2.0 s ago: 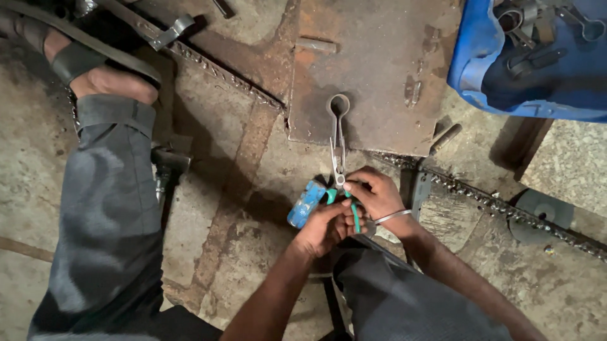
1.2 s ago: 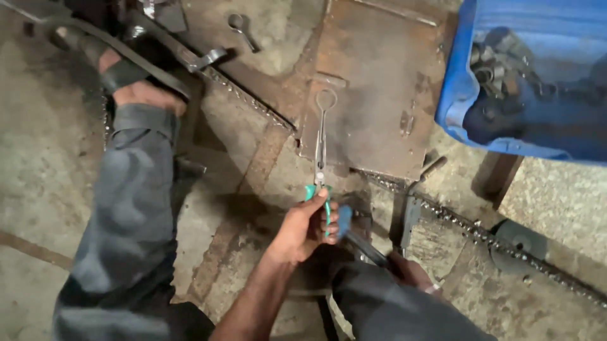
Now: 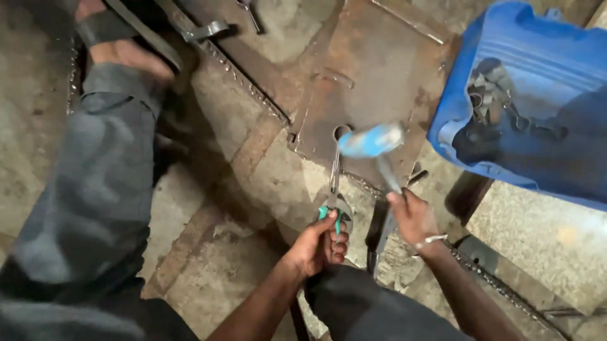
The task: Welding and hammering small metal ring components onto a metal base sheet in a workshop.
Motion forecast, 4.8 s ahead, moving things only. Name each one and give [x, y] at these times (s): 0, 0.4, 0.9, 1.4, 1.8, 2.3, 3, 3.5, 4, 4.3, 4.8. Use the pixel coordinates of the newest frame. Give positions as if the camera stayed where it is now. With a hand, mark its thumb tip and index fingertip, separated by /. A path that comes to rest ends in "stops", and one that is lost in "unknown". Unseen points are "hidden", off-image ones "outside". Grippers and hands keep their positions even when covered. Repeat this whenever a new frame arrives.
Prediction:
green-handled pliers: [332, 201] [332, 199] [334, 204] [335, 202] [333, 204] [332, 202] [349, 206] [345, 209] [343, 209] stops
blue-headed hammer: [380, 159] [493, 207] [420, 169] [368, 227] [539, 255] [446, 231] [323, 218] [321, 224] stops
welding torch: [383, 225] [383, 225] [383, 225] [383, 225] [383, 225] [383, 225] [383, 225] [409, 219] [429, 234] [412, 217] [405, 216]
metal ring clamp: [340, 144] [339, 142] [344, 146] [341, 142] [349, 146] [343, 144] [359, 142] [358, 153] stops
left hand: [334, 211]/[338, 230] [333, 209]/[340, 227] [337, 214]/[342, 232] [336, 211]/[342, 230] [335, 215]/[343, 236] [334, 213]/[337, 232] [350, 217]/[354, 235] [347, 221]/[351, 238] [345, 220]/[349, 239] stops
right hand: [385, 201]/[396, 194] [445, 231]/[428, 221] [410, 208]/[398, 216] [374, 267]/[369, 276] [470, 246]/[466, 229] [394, 211]/[405, 208] [346, 279]/[341, 268] [386, 229]/[416, 220] [442, 252]/[426, 256] [421, 235]/[421, 257] [415, 230]/[415, 253]

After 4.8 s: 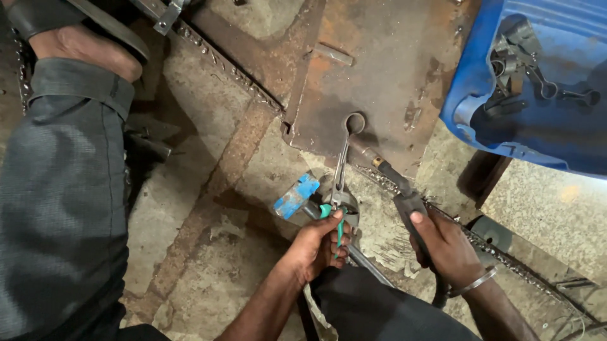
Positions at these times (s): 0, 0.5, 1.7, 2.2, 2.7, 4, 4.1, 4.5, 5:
green-handled pliers: [337, 199] [334, 200] [333, 200] [334, 199] [338, 197] [342, 199] [343, 199] [332, 211] [243, 187]
welding torch: [409, 202] [406, 199] [403, 200] [415, 195] [462, 226] [419, 206] stops
metal ring clamp: [352, 133] [348, 132] [347, 135] [346, 133] [350, 132] [362, 136] [363, 135] [363, 135] [368, 141]
left hand: [338, 211]/[346, 231] [338, 212]/[342, 231] [337, 211]/[344, 230] [337, 209]/[344, 228] [339, 208]/[345, 228] [342, 213]/[357, 228] [345, 216]/[360, 226] [341, 231]/[347, 236] [264, 206]/[240, 206]
right hand: [418, 214]/[417, 237] [413, 214]/[413, 237] [412, 213]/[406, 231] [421, 209]/[412, 223] [455, 241]/[466, 238] [347, 252]/[353, 236] [345, 252]/[351, 233] [347, 234]/[354, 219] [345, 166]/[363, 164]

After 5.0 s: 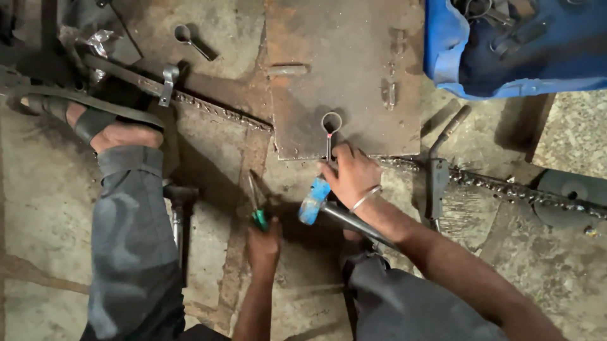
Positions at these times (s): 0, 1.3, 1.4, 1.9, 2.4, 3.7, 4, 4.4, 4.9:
green-handled pliers: [257, 207] [252, 187] stops
blue-headed hammer: [338, 212] [338, 212] [338, 212] [335, 210] [378, 159] [374, 198] [330, 217] [323, 222] [322, 224]
metal ring clamp: [330, 133] [312, 132] [312, 135] [310, 133] [304, 133] [319, 131] [319, 131] [321, 134] [324, 135]
left hand: [276, 218]/[260, 223] [302, 150]/[293, 121] [302, 152]/[292, 129] [295, 155]/[274, 127] [299, 154]/[287, 122] [292, 158]/[267, 114] [292, 166]/[263, 138] [316, 153]/[307, 127] [291, 160]/[260, 135]
right hand: [319, 164]/[336, 155] [340, 138]/[338, 127] [341, 137]/[343, 119] [356, 233]/[364, 216] [387, 197]/[384, 200] [378, 222]/[393, 223] [347, 235]/[351, 211] [340, 238]/[345, 213] [335, 237]/[345, 212]

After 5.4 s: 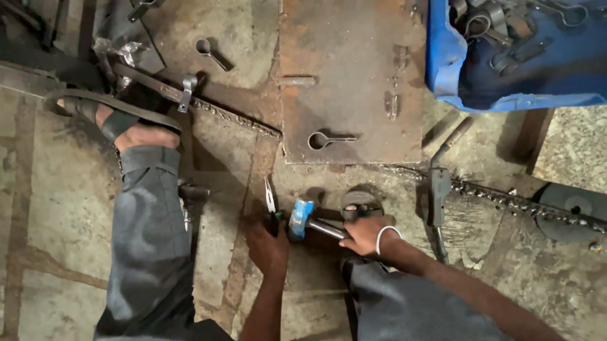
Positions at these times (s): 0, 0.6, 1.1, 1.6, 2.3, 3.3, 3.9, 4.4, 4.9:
green-handled pliers: [273, 210] [256, 208] [330, 219] [339, 208] [335, 208] [334, 208] [331, 209] [327, 214] [326, 218]
welding torch: [438, 189] [438, 189] [438, 189] [438, 189] [447, 187] [445, 184] [440, 185] [458, 215] [393, 207]
metal ring clamp: [328, 140] [332, 137] [322, 139] [327, 141] [327, 144] [324, 143] [323, 145] [317, 151] [317, 157]
left hand: [284, 223]/[257, 225] [263, 218]/[266, 226] [330, 239]/[338, 235] [337, 227]/[348, 222] [327, 223]/[343, 222] [331, 226]/[346, 219] [329, 221]/[343, 224] [325, 227]/[338, 229] [324, 230]/[338, 235]
right hand: [343, 245]/[354, 235] [347, 154]/[357, 150] [358, 182]/[363, 175] [355, 207]/[358, 198] [426, 212]/[445, 201] [426, 206]/[449, 196] [423, 205]/[458, 189] [460, 232]/[460, 223] [400, 222]/[411, 237]

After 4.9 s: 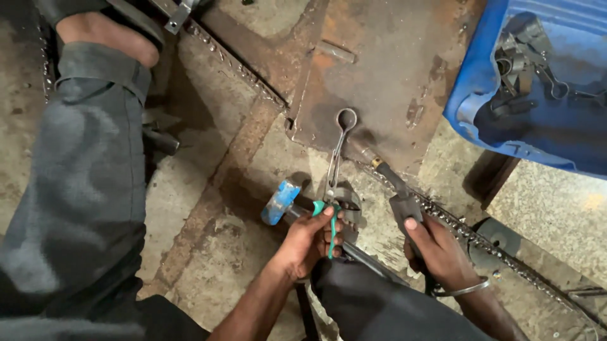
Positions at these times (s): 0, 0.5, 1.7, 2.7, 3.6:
welding torch: [405, 207] [400, 204] [397, 203] [396, 206] [448, 224]
right hand: [410, 222]/[410, 239] [405, 219]/[401, 230] [402, 220]/[397, 233] [401, 218]/[396, 233] [436, 229]/[437, 240]

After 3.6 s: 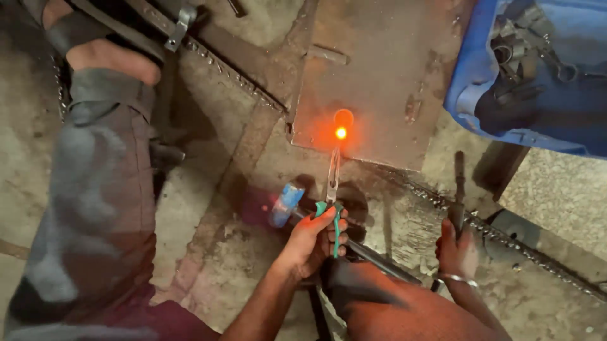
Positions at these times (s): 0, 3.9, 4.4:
green-handled pliers: [331, 197] [277, 203] [281, 204]
welding torch: [456, 214] [409, 201] [409, 201]
left hand: [331, 209]/[343, 215] [281, 225]/[284, 219] unknown

